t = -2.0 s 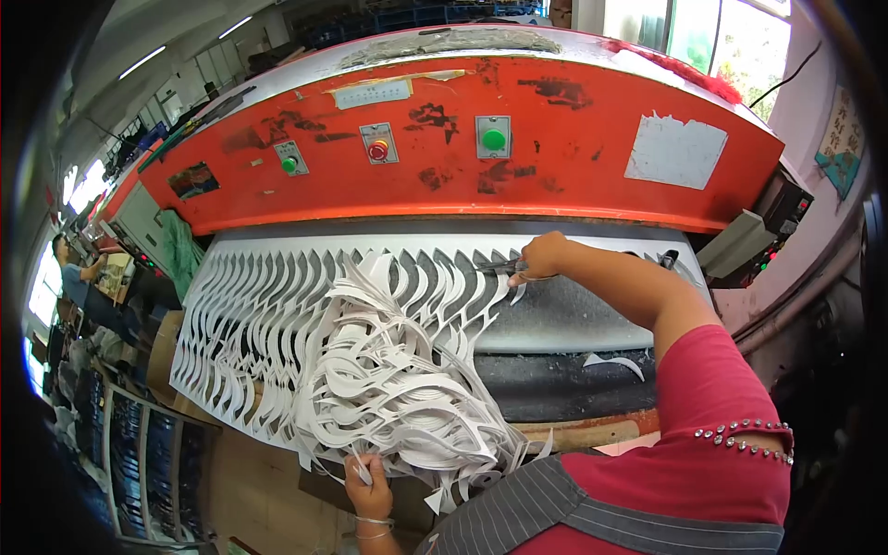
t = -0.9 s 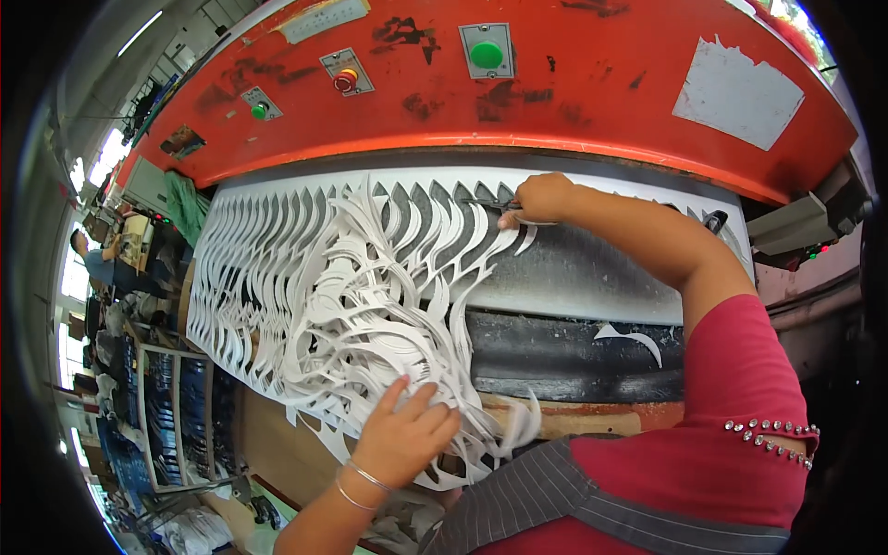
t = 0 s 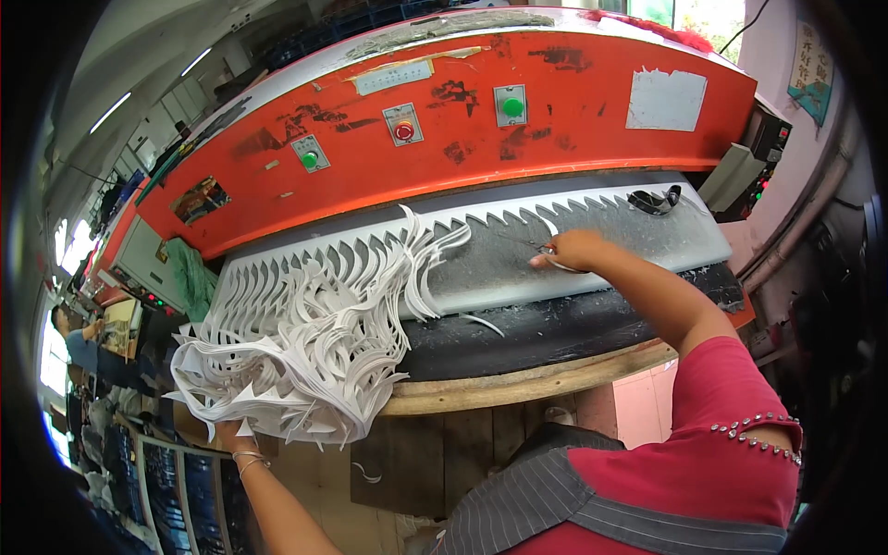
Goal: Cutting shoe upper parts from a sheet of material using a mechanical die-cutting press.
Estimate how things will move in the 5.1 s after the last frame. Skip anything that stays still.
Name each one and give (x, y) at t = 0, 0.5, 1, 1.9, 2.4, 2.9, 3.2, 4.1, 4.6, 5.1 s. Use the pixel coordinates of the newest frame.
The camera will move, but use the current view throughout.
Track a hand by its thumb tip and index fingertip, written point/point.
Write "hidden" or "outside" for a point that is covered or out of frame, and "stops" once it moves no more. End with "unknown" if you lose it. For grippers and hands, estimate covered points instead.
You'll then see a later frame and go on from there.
metal scissors: (538, 248) (497, 231) (494, 233) (450, 229) (443, 231) (424, 237) (431, 235) (413, 240) (406, 245) (405, 245)
white die-cut scrap lattice: (305, 347) (311, 349) (331, 316) (313, 316) (307, 323) (286, 326) (278, 335) (262, 340) (288, 349) (321, 356)
left hand: (229, 406)/(221, 396) (197, 427)/(195, 418) (346, 252)/(342, 242) (418, 298)/(418, 280) (416, 302)/(426, 284) (369, 387)/(380, 365) (305, 402)/(313, 382) (253, 409)/(266, 392) (308, 274)/(311, 268) (349, 294)/(335, 289)
right hand: (529, 265)/(552, 253) (501, 246)/(524, 228) (496, 257)/(516, 242) (447, 241)/(485, 234) (435, 238)/(474, 239) (418, 252)/(455, 240) (429, 257)/(460, 232) (408, 261)/(440, 242) (404, 263)/(429, 238) (402, 265)/(430, 242)

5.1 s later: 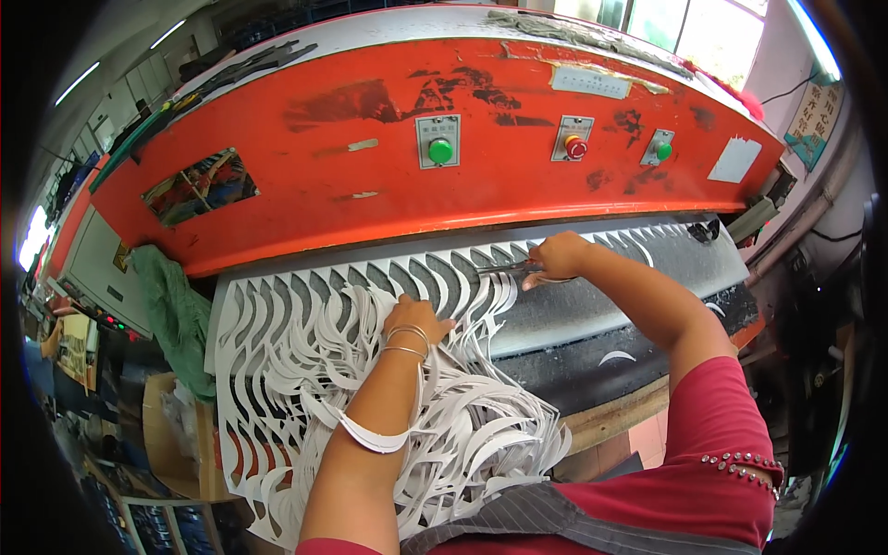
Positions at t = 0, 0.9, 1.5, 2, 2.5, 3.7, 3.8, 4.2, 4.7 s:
metal scissors: (516, 266) (476, 258) (466, 261) (438, 272) (427, 273) (416, 277) (409, 278) (405, 280) (383, 278)
white die-cut scrap lattice: (416, 402) (375, 393) (371, 392) (355, 394) (346, 395) (359, 401) stops
left hand: (452, 325)/(421, 316) (453, 343)/(426, 328) (429, 316)/(412, 318) (422, 326)/(418, 327) (443, 376)/(437, 364) (356, 339)/(326, 316) (357, 340)/(327, 319) (354, 340)/(330, 331) (355, 342)/(332, 332)
right hand: (524, 291)/(539, 263) (488, 282)/(503, 251) (472, 286)/(495, 260) (447, 294)/(474, 267) (433, 302)/(462, 279) (417, 301)/(448, 269) (411, 302)/(442, 271) (410, 302)/(439, 274) (383, 305)/(416, 277)

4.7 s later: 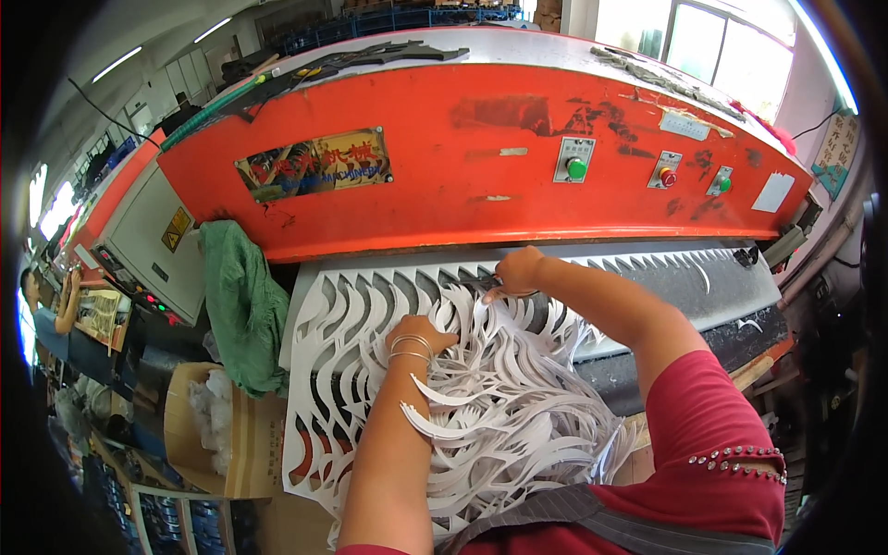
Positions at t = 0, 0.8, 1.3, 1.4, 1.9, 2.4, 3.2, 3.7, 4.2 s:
metal scissors: (483, 282) (462, 287) (438, 283) (442, 286) (440, 283) (429, 280) (410, 265) (373, 292) (366, 292)
white die-cut scrap lattice: (458, 395) (453, 398) (452, 398) (452, 399) (441, 401) (434, 396) (422, 397) (435, 409) (428, 415)
left hand: (455, 341)/(424, 333) (451, 344)/(428, 331) (446, 355)/(428, 343) (429, 334)/(409, 329) (397, 338)/(371, 331) (397, 348)/(381, 339) (359, 343)/(346, 327) (326, 316)/(319, 328) (317, 323)/(317, 328)
right hand: (486, 306)/(511, 283) (464, 303)/(493, 285) (442, 305)/(468, 283) (444, 306)/(467, 284) (438, 307)/(471, 282) (429, 300)/(459, 280) (407, 288)/(432, 265) (368, 316)/(403, 294) (360, 309)/(396, 291)

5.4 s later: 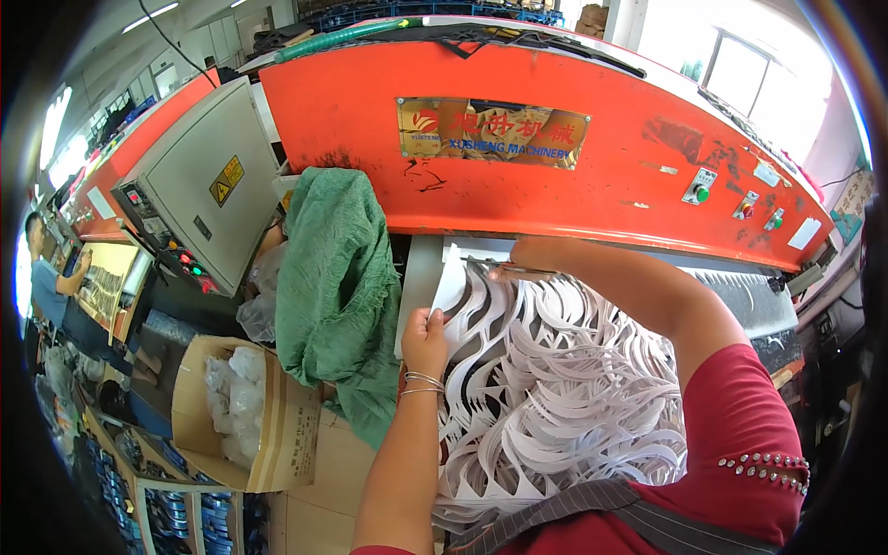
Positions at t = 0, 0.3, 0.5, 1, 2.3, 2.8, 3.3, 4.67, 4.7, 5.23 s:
metal scissors: (493, 265) (484, 268) (477, 266) (596, 163) hidden hidden hidden hidden hidden hidden
white die-cut scrap lattice: (555, 388) (543, 383) (531, 380) (554, 381) (553, 372) (557, 372) (544, 368) (440, 327) (441, 339) (387, 353)
green woven sack: (337, 291) (337, 291) (337, 291) (337, 291) (337, 291) (351, 316) (343, 370) (305, 431) (298, 419) (295, 429)
left hand: (437, 312)/(437, 316) (445, 311)/(445, 314) (434, 316)/(435, 317) (547, 284)/(543, 278) (437, 494)/(429, 478) (330, 415)/(320, 414) (422, 511)/(431, 514) (463, 544)/(444, 525) (440, 530)/(406, 512) (361, 528)/(349, 512)
right hand: (487, 282)/(522, 274) (465, 278)/(517, 285) (465, 275)/(519, 275) (589, 160)/(580, 154) (721, 344)/(731, 323) (719, 338)/(709, 333) (647, 326)/(621, 332) (323, 385)/(318, 373) (301, 372)/(298, 360) (499, 419)/(482, 339)

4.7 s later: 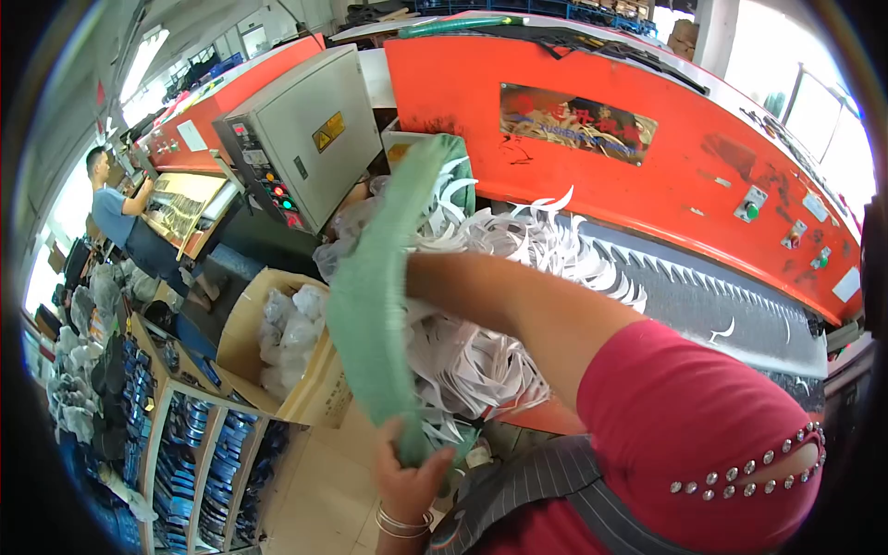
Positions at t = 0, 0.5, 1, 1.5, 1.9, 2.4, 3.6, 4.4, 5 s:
white die-cut scrap lattice: (493, 312) (443, 307) (452, 299) (465, 304) (454, 304) (413, 307) (390, 294) (315, 261) hidden
green woven sack: (377, 298) (357, 330) (371, 292) (382, 278) (370, 307) (327, 269) (347, 315) (334, 283) (290, 270)
white half-moon scrap: hidden hidden hidden hidden hidden hidden (524, 274) (500, 292) (331, 260)
left hand: (456, 462)/(431, 438) (380, 460)/(372, 445) (379, 445)/(355, 424) (405, 442)/(400, 436) (366, 410)/(349, 397) (275, 382)/(277, 373) (285, 452)/(273, 439) (204, 285)/(197, 274) (72, 269)/(78, 251)
right hand: (363, 307)/(361, 299) (534, 374)/(533, 293) (399, 381)/(377, 365) (534, 294)/(527, 269) (559, 304)/(557, 266) (540, 332)/(559, 303) (356, 364)/(358, 355) (502, 302)/(505, 289) (355, 264)/(353, 260)

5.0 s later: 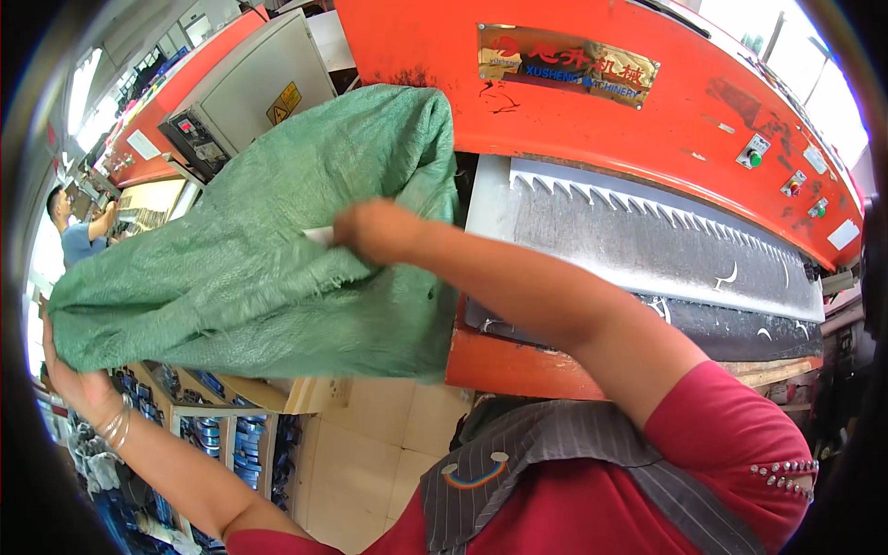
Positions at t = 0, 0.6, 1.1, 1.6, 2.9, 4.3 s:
green woven sack: (277, 257) (346, 244) (400, 209) stops
white crescent scrap: (627, 315) (627, 315) (627, 315) (607, 315) (667, 326) (357, 214)
white forked scrap strip: (662, 308) (662, 308) (662, 308) (662, 308) (673, 319) (419, 255)
white crescent scrap: (764, 333) (764, 333) (764, 333) (764, 333) (796, 333) hidden
left hand: (54, 324)/(56, 301) (318, 278)/(310, 243) (417, 223)/(399, 200) (577, 319)/(584, 310) (643, 339)/(646, 322) (356, 232)/(362, 237)
right hand: (348, 239)/(345, 235) (404, 352)/(421, 329) (685, 288)/(680, 261) (720, 304)/(719, 299) (793, 336)/(793, 328) (582, 362)/(571, 319)

